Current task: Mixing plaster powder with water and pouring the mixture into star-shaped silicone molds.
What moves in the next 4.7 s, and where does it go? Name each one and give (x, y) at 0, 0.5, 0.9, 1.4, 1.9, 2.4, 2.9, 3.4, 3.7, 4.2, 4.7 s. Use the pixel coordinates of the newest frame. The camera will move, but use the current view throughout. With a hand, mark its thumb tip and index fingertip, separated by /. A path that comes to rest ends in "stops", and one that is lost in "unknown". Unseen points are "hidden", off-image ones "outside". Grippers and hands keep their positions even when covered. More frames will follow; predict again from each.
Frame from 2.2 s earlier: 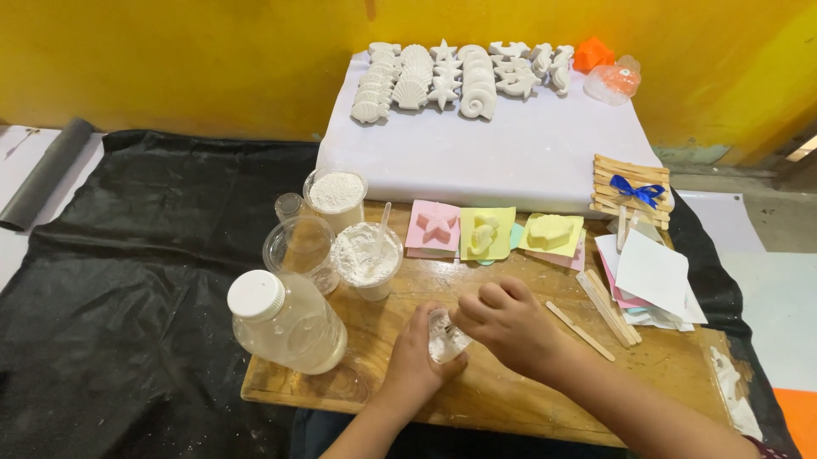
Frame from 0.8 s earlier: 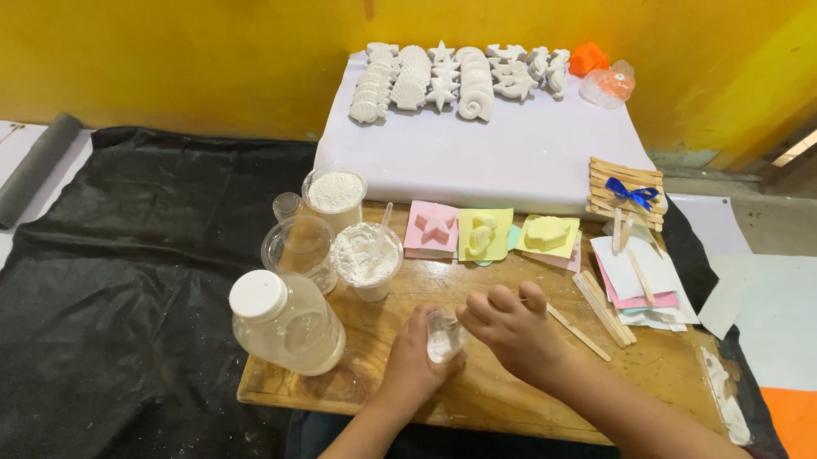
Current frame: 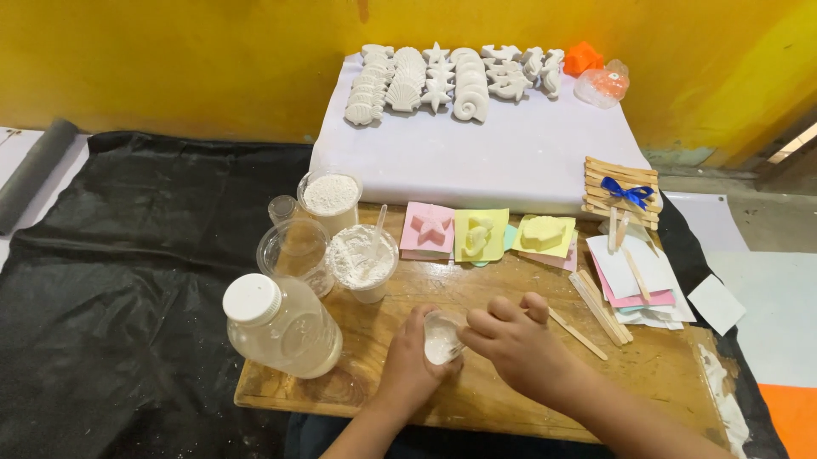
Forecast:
small metal fork: (457, 346) (458, 344) (447, 322) (436, 337) (453, 352) (454, 352) (459, 350) (455, 349) (458, 332) (457, 325) (448, 325)
right hand: (511, 334)/(473, 341) (513, 333)/(475, 334) (503, 319)/(467, 322) (490, 327)/(457, 333) (504, 342)/(471, 346) (506, 344)/(470, 346) (512, 352)/(477, 346) (499, 342)/(468, 341) (507, 331)/(475, 329) (512, 337)/(477, 327) (505, 328)/(471, 326)

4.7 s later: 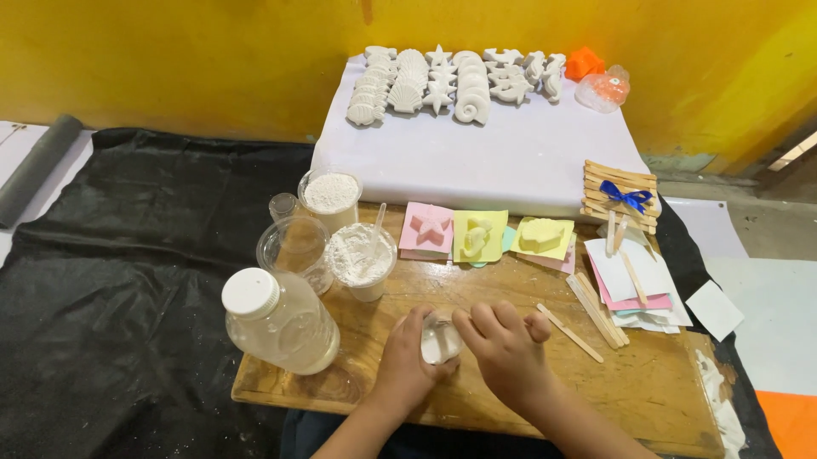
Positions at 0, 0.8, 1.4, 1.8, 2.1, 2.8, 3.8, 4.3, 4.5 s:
small metal fork: (446, 324) (456, 349) (438, 344) (452, 352) (453, 325) (441, 340) (454, 328) (437, 338) (450, 325)
right hand: (502, 328)/(468, 326) (509, 349)/(474, 347) (490, 340)/(459, 343) (503, 351)/(467, 350) (505, 328)/(475, 328) (496, 337)/(461, 337) (515, 333)/(478, 330) (488, 331)/(456, 339) (506, 326)/(475, 329)

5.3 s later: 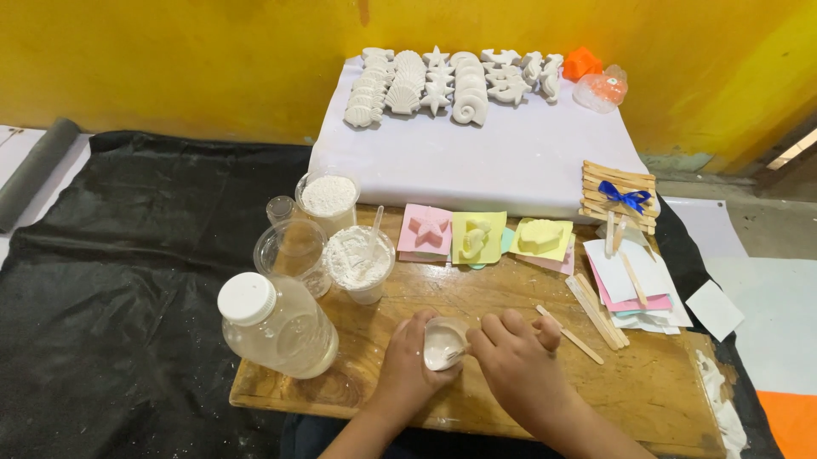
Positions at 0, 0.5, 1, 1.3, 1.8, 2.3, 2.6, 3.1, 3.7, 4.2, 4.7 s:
small metal fork: (457, 353) (441, 350) (459, 335) (442, 352) (452, 356) (460, 353) (442, 332) (438, 336) (439, 326) (435, 333) (437, 348)
right hand: (503, 338)/(485, 350) (478, 341)/(460, 349) (516, 337)/(484, 341) (486, 345)/(464, 356) (497, 349)/(471, 357) (504, 347)/(479, 352) (494, 327)/(463, 335) (485, 326)/(460, 335) (489, 321)/(462, 331) (476, 322)/(452, 337) (483, 333)/(454, 347)

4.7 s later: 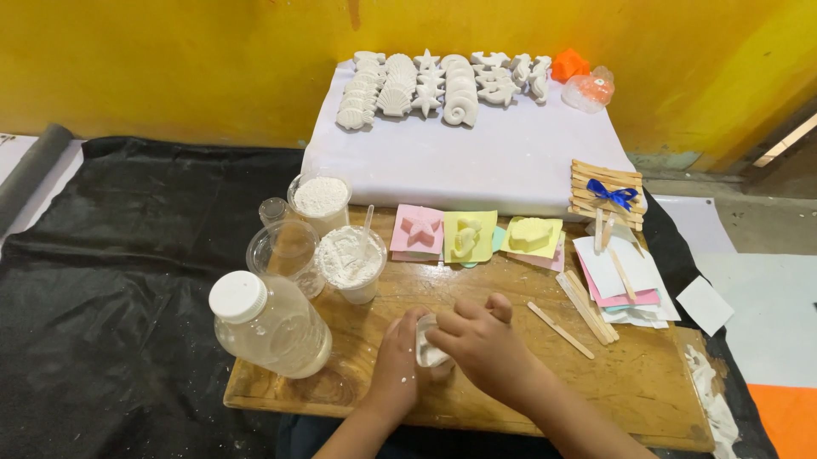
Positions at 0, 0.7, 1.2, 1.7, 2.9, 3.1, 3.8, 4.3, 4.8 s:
small metal fork: (428, 344) (434, 323) (432, 326) (432, 334) (444, 324) (448, 351) (440, 322) (440, 324) (449, 325)
right hand: (473, 328)/(445, 344) (480, 318)/(451, 328) (479, 321)/(451, 327) (478, 333)/(450, 338) (498, 329)/(469, 332) (484, 345)/(464, 356) (485, 326)/(459, 332) (484, 322)/(460, 329) (493, 329)/(466, 332)

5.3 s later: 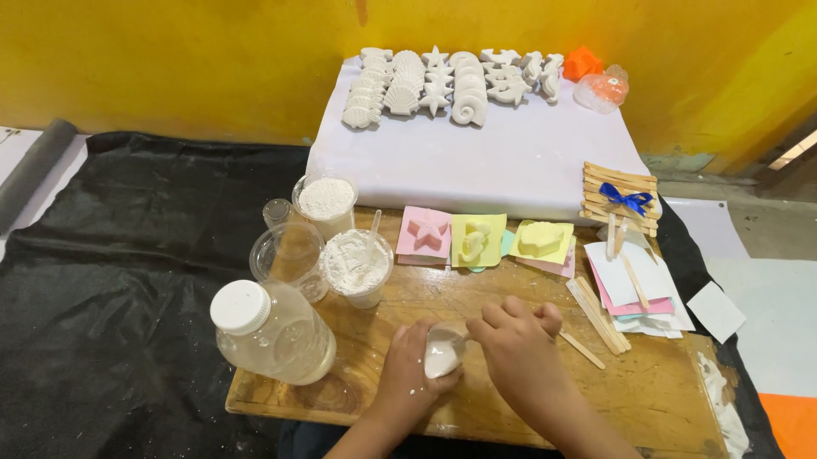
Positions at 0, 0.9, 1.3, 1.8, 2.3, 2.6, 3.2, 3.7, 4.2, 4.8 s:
small clear plastic mixing cup: (444, 351) (443, 351) (444, 351) (446, 350) (446, 351) (444, 354) (447, 355) (452, 347) (459, 328) (469, 308)
small metal fork: (463, 338) (467, 339) (466, 339) (467, 337) (468, 337) (470, 340) (453, 336) (456, 332) (465, 312) (481, 302)
yellow silicone seahorse mold: (477, 240) (481, 239) (538, 286) (497, 312) stops
left hand: (457, 369)/(440, 330) (460, 364)/(443, 326) (459, 366)/(446, 329) (458, 366)/(446, 330) (462, 368)/(445, 330) (457, 371)/(443, 335) (464, 367)/(449, 325) (465, 366)/(447, 321) (468, 356)/(455, 299) (475, 335)/(468, 297)
right hand: (497, 338)/(478, 347) (484, 237)/(491, 223) (551, 300)/(542, 268) (538, 291)/(508, 276) (551, 320)/(545, 321) (537, 322)/(534, 311) (495, 329)/(475, 335) (495, 317)/(476, 324) (508, 298)/(481, 304) (524, 279)/(500, 296)

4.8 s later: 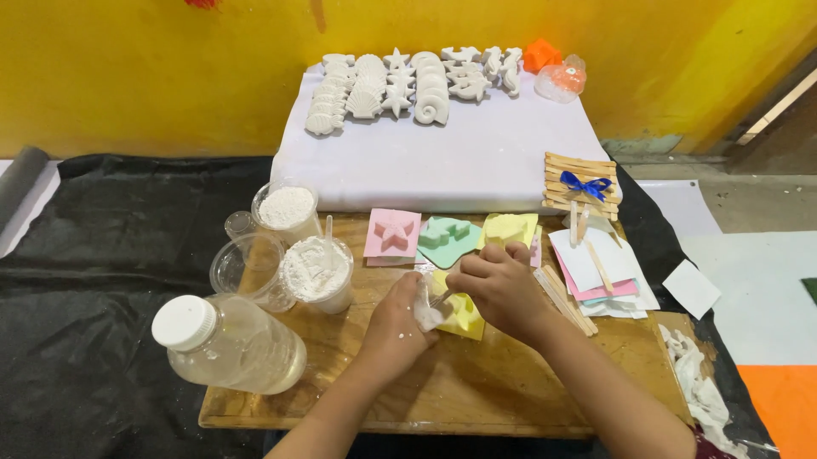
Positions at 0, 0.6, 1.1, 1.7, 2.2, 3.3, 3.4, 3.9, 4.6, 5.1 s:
small clear plastic mixing cup: (430, 305) (437, 300) (440, 300) (443, 299) (447, 299) (452, 298) (451, 298) (451, 296) (459, 294) (459, 295)
small metal fork: (442, 298) (449, 302) (449, 298) (448, 284) (450, 280) (460, 282) (462, 293) (465, 291) (466, 275) (466, 276)
left hand: (437, 331)/(429, 294) (433, 331)/(430, 277) (425, 328)/(427, 280) (424, 318)/(429, 281) (423, 314)/(433, 283) (427, 316)/(436, 289) (427, 317)/(436, 289) (427, 315)/(435, 284) (426, 310)/(439, 288) (426, 308)/(439, 286)
right hand: (482, 273)/(460, 291) (462, 286)/(458, 294) (459, 287)/(454, 292) (461, 275)/(455, 278) (462, 271)/(454, 274) (468, 275)/(463, 277) (469, 284)/(464, 286) (473, 283)/(468, 287) (476, 270)/(470, 271) (475, 271)/(469, 273)

